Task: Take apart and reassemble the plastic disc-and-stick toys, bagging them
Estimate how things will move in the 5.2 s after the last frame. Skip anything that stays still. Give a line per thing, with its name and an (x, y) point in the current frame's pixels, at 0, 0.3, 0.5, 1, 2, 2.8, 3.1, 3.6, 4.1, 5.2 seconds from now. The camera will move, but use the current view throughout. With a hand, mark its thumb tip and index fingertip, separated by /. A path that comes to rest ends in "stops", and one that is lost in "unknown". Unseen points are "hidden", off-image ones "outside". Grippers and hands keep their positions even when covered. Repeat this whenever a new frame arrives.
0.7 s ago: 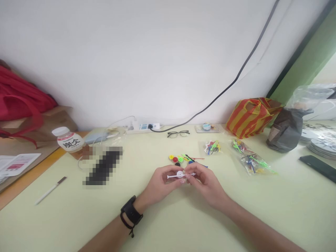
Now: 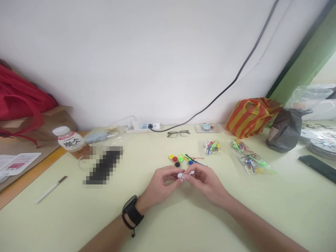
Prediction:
white plastic disc: (181, 176) (181, 177) (181, 177) (178, 171) (182, 179) (180, 172) (180, 172) (182, 174) (179, 170) (158, 166)
white plastic stick: (183, 177) (183, 179) (183, 178) (179, 173) (185, 179) (182, 174) (182, 174) (183, 180) (181, 173) (162, 164)
left hand: (185, 180)/(189, 174) (186, 181)/(191, 175) (186, 182)/(191, 176) (182, 177)/(180, 172) (185, 182)/(184, 181) (181, 173)/(179, 169) (180, 173)/(180, 168) (183, 176)/(183, 172) (178, 171)/(179, 166) (166, 164)/(164, 151)
right hand: (185, 176)/(185, 179) (186, 176)/(184, 179) (186, 176)/(183, 173) (184, 177)/(180, 170) (188, 170)/(187, 170) (202, 160)/(207, 185) (188, 172)/(190, 173) (185, 177)/(183, 169) (193, 166)/(202, 181) (199, 165)/(195, 167)

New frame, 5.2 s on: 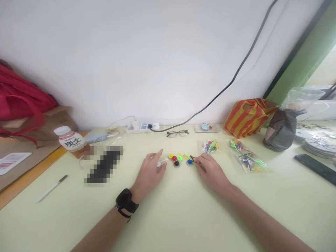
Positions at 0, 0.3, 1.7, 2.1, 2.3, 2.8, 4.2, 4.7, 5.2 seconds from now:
black plastic disc: (176, 163) (176, 163) (179, 174) (177, 174) stops
black plastic stick: (193, 160) (194, 159) (206, 150) (208, 157) (204, 155) (197, 162) (202, 160) (200, 163) (201, 163)
green plastic stick: hidden hidden (196, 174) (196, 174) (196, 174) (195, 167) (196, 158) (198, 160) (199, 160)
left hand: (166, 163)/(164, 150) (173, 171)/(179, 162) (179, 177)/(180, 175) (179, 179)/(179, 174) (179, 179)/(181, 174) (179, 179)/(182, 177) stops
right hand: (198, 164)/(194, 165) (199, 164)/(196, 166) (207, 152)/(205, 154) (208, 155)/(207, 155) (204, 160)/(202, 162) (201, 168)/(202, 171) (202, 162)/(200, 162) (198, 165)/(194, 163) (200, 163)/(193, 163)

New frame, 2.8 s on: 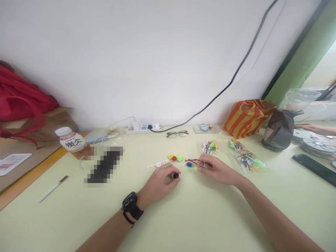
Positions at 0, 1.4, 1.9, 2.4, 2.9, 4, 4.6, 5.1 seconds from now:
green plastic stick: (194, 167) (196, 159) (198, 160) (199, 160) (197, 158) hidden hidden hidden
right hand: (200, 168)/(201, 171) (201, 162)/(199, 162) (197, 165)/(193, 163) (200, 163)/(193, 163) (199, 164)/(195, 161) (198, 164)/(197, 165) (197, 165)/(195, 167) (199, 164)/(194, 161)

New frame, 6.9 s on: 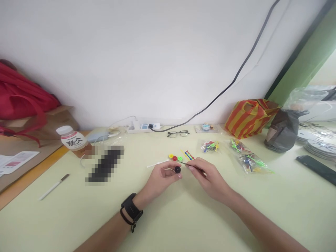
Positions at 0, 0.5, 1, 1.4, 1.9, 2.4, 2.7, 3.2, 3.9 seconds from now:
black plastic disc: (177, 169) (181, 174) (181, 173) (182, 174) (177, 170) (182, 177) (182, 177) (183, 170) (182, 170)
black plastic stick: (191, 167) (183, 174) (182, 176) (185, 173) (178, 172) (181, 180) (181, 180) (186, 173) (184, 174)
left hand: (185, 177)/(182, 168) (186, 180)/(186, 171) (186, 179)/(190, 171) (187, 179)/(189, 172) (182, 175)/(177, 172) (182, 180)/(184, 178) (183, 181)/(182, 181) (184, 175)/(183, 169) (182, 173)/(181, 168)
right hand: (192, 168)/(188, 171) (188, 176)/(181, 171) (187, 178)/(185, 176) (188, 175)/(186, 171) (183, 176)/(181, 169) (190, 167)/(188, 163) (189, 167)/(187, 164) (194, 164)/(191, 163) (190, 169)/(198, 179)

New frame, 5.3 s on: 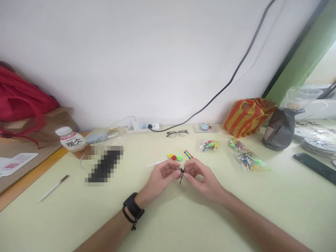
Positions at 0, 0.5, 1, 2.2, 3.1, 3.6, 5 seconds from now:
black plastic disc: (182, 171) (181, 171) (180, 172) hidden hidden (165, 179) (157, 165)
black plastic stick: (183, 174) (183, 173) (180, 177) (175, 188) (166, 188) (164, 181) (154, 164)
blue plastic disc: (188, 165) (188, 165) (188, 165) (188, 165) (188, 165) (188, 165) (179, 181)
blue plastic stick: (187, 155) (187, 155) (187, 155) (186, 156) (187, 164) (188, 164) (194, 164)
green plastic stick: (191, 158) (191, 158) hidden hidden (197, 168) (198, 167) (188, 157)
left hand: (181, 172)/(181, 168) (180, 172)/(180, 168) (180, 172)/(180, 168) (183, 178)/(184, 175) (179, 180)/(166, 181) (175, 172)/(167, 176) (182, 183)/(188, 179)
right hand: (185, 174)/(185, 170) (187, 172)/(192, 181) (185, 175)/(183, 166) (196, 166)/(188, 161) (195, 167)/(190, 167) (196, 166)/(193, 168) (199, 167)/(199, 168)

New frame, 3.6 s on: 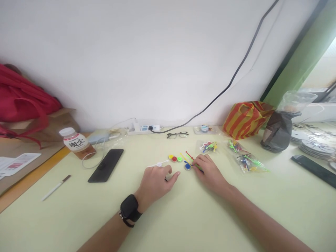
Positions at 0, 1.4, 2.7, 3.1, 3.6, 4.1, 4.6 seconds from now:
black plastic disc: (167, 177) (160, 164) stops
black plastic stick: (166, 179) (158, 162) stops
blue plastic disc: (187, 166) (180, 180) (181, 170) (180, 176) (184, 174) stops
blue plastic stick: (188, 164) (194, 164) (181, 172) (180, 178) (187, 176) stops
green plastic stick: (198, 167) (189, 158) stops
left hand: (176, 172)/(168, 176) (183, 183)/(188, 179) (184, 175)/(184, 170) (181, 179)/(182, 179) (185, 176)/(185, 174) (182, 170)/(182, 168) (183, 173)/(183, 170)
right hand: (196, 167)/(193, 168) (199, 168)/(199, 168) (187, 173)/(186, 169) (188, 169)/(186, 169) (190, 166)/(188, 157) (189, 170)/(186, 157) (185, 174)/(188, 174)

